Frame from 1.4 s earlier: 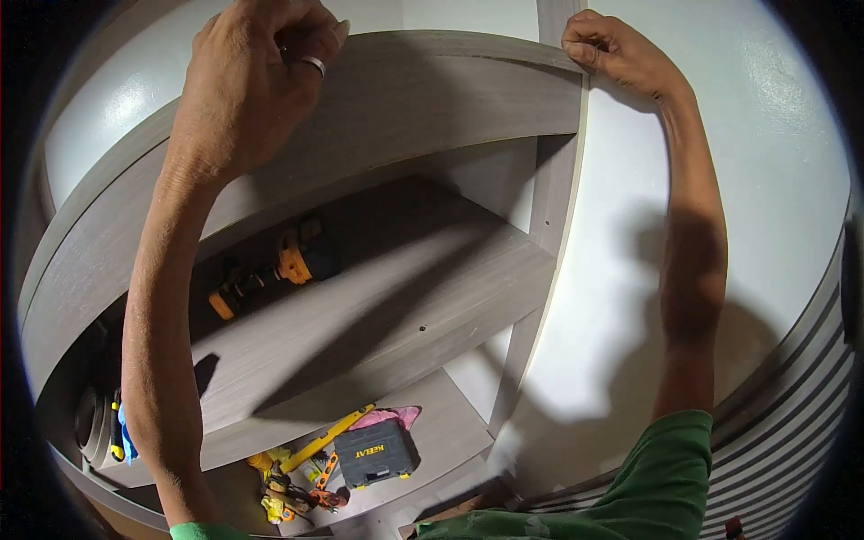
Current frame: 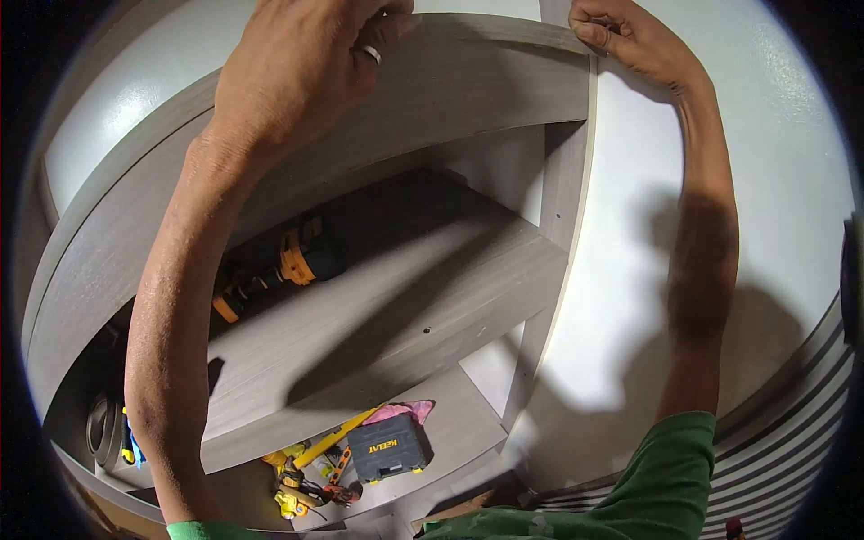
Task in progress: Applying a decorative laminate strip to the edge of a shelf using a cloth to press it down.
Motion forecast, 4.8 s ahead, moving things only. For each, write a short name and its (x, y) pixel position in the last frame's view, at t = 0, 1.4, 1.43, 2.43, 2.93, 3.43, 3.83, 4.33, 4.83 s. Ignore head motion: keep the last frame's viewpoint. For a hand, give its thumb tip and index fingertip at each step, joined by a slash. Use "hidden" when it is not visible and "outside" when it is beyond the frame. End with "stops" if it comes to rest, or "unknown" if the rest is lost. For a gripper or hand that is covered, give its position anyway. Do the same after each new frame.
long grey wood-grain laminate strip: (391, 27) (190, 112) (184, 117) (191, 108) (237, 77) (208, 90) (190, 102) (246, 67) (338, 39)
left hand: (389, 23)/(397, 14) (381, 16)/(377, 16) (382, 23)/(374, 24) (196, 73)/(230, 56) (223, 38)/(230, 51) (153, 124)/(164, 102) (115, 134)/(130, 114) (117, 146)/(132, 127) (124, 165)/(117, 135)
right hand: (597, 36)/(608, 39) (589, 33)/(615, 38) (588, 33)/(616, 38) (582, 28)/(602, 33) (583, 32)/(591, 29) (581, 27)/(592, 25) (579, 34)/(592, 32) (593, 30)/(607, 31) (574, 37)/(607, 39)

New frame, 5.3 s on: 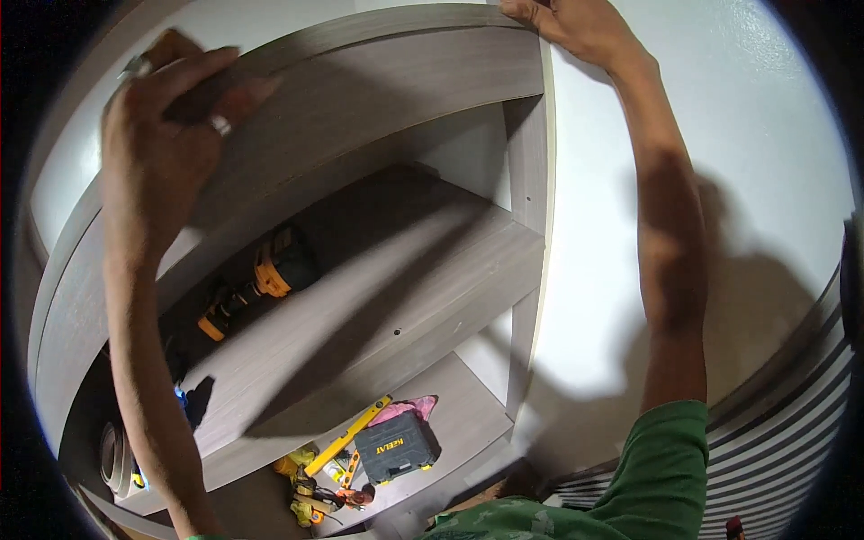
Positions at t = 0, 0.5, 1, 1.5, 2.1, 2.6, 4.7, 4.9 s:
long grey wood-grain laminate strip: (279, 54) (201, 92) (190, 97) (199, 96) (195, 96) (245, 67) (224, 81) (228, 85)
left hand: (224, 88)/(229, 56) (379, 27)/(357, 4) (368, 34)/(338, 20) (373, 39)/(342, 20) (371, 37)/(342, 16) (417, 22)/(399, 4) (427, 27)/(410, 9) (437, 19)/(416, 2)
right hand: (511, 3)/(532, 5) outside (488, 72)/(510, 33) (436, 85)/(490, 22) (444, 73)/(500, 16) (485, 73)/(515, 20) unknown

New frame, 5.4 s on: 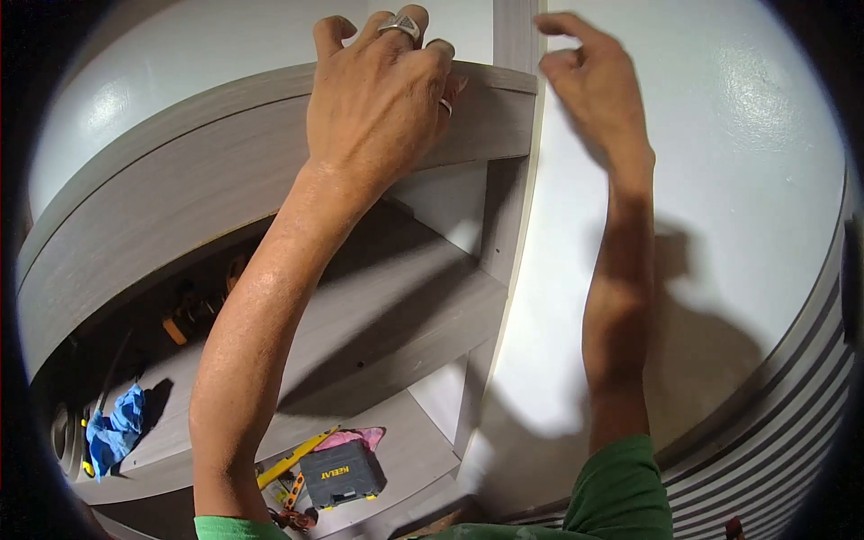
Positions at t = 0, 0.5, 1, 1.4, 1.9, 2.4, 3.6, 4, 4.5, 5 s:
long grey wood-grain laminate strip: (243, 92) (253, 98) (266, 93) (274, 74) (272, 73) (262, 78) (241, 90) (249, 78) (238, 71) (241, 85)
left hand: (447, 79)/(438, 52) (454, 105)/(441, 99) (450, 105)/(443, 90) (451, 100)/(450, 66) (454, 100)/(449, 59) (476, 99)/(466, 63) (456, 111)/(452, 82) (464, 107)/(450, 88) (479, 97)/(457, 79) (472, 112)/(451, 90)
right hand: (562, 36)/(559, 23) (533, 101)/(531, 72) (549, 97)/(553, 64) (593, 81)/(592, 62) (594, 36)/(599, 67) (551, 111)/(530, 109) (524, 73)/(539, 91) (527, 76)/(548, 94) (519, 82)/(539, 92) (534, 90)/(564, 106)

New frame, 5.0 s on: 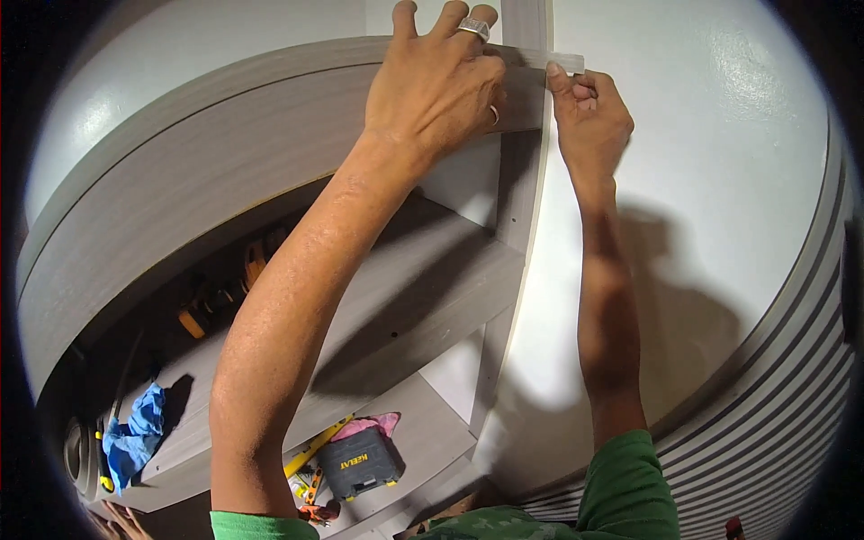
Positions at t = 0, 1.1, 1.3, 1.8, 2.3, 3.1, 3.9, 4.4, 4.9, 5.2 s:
blue cloth: (134, 437) (134, 437) (134, 437) (130, 431) (335, 484) (299, 495) (324, 483) (351, 471) (306, 495) (318, 489)
long grey wood-grain laminate strip: (257, 70) (226, 110) stops
left hand: (498, 90)/(477, 70) (387, 524)/(282, 317) (502, 495)/(406, 309) (139, 445)/(120, 430) (352, 525)/(311, 474) (300, 503)/(273, 472) (328, 486)/(314, 480) (316, 486)/(340, 444) (305, 475)/(324, 493) (335, 482)/(322, 468)
right hand: (548, 71)/(573, 86) (491, 413)/(401, 393) (517, 397)/(445, 338) (479, 417)/(385, 411) (350, 496)/(321, 477) (343, 514)/(327, 463) (350, 470)/(345, 459) (360, 474)/(355, 457) (354, 507)/(344, 504) (349, 507)/(339, 474)

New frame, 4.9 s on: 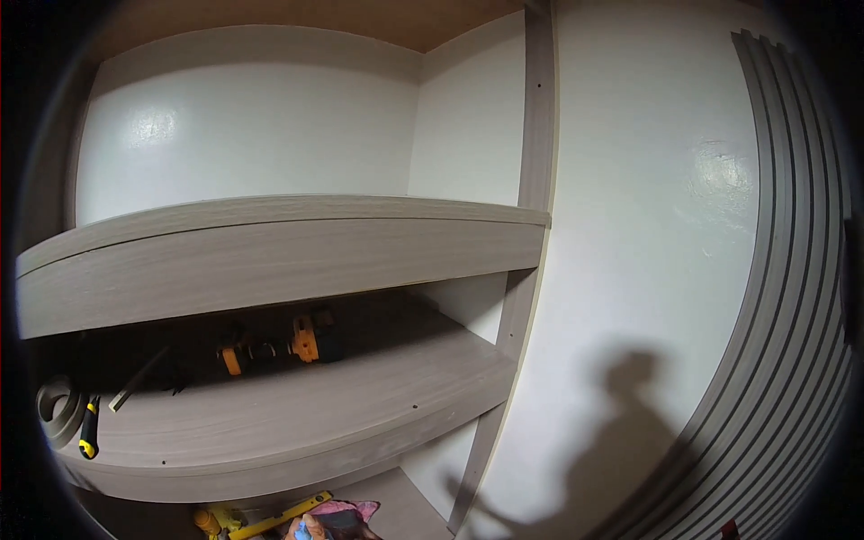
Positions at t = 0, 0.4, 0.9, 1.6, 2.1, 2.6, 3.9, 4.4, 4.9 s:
blue cloth: (302, 531) (310, 531) (400, 480) (446, 492) (489, 456) (469, 476) (450, 475) (446, 481) (468, 465)
left hand: (305, 514)/(318, 533) (330, 527)/(314, 517) (326, 532)/(328, 502) (396, 504)/(377, 471) (491, 462)/(468, 416) (539, 227)/(516, 212) (539, 210)/(514, 199) (543, 218)/(524, 205) (544, 179)/(536, 146)
right hand: outside outside/(344, 514) (412, 468)/(388, 465) (426, 490)/(422, 487) (474, 452)/(474, 448) (453, 472)/(452, 469) (434, 474)/(432, 471) (430, 478)/(429, 474) (463, 462)/(451, 454)

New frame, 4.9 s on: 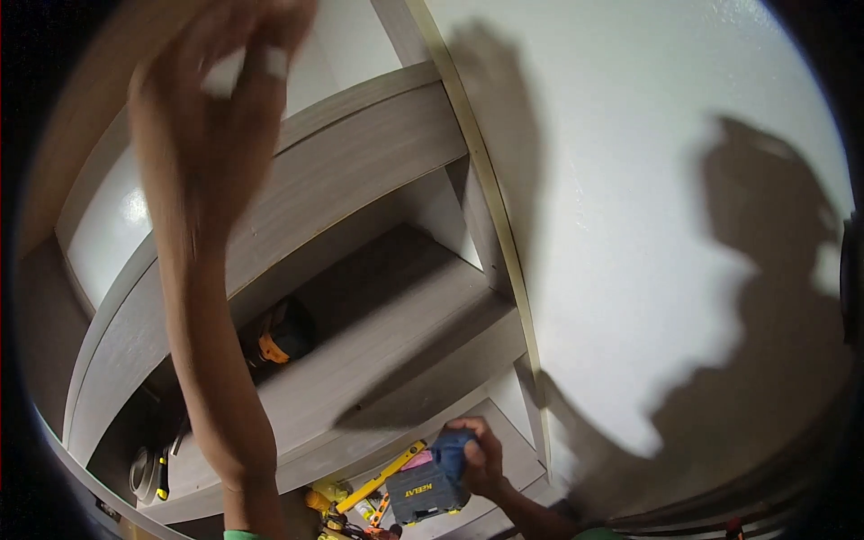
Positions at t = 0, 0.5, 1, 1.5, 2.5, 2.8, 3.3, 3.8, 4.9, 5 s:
blue cloth: (452, 456) (475, 183) (414, 200) (351, 400) (343, 408) (345, 409) (337, 369) stops
left hand: (291, 35)/(268, 6) (397, 165)/(377, 107) (415, 261)/(387, 192) (345, 418)/(347, 388) (344, 424)/(332, 391) (347, 424)/(333, 391) (339, 394)/(330, 356) (355, 382)/(334, 345) stops
right hand: (459, 443)/(451, 430) (490, 154)/(496, 142) (514, 120)/(458, 127) outside outside outside outside (190, 134)/(185, 73) (154, 81)/(230, 7) (172, 109)/(232, 25)

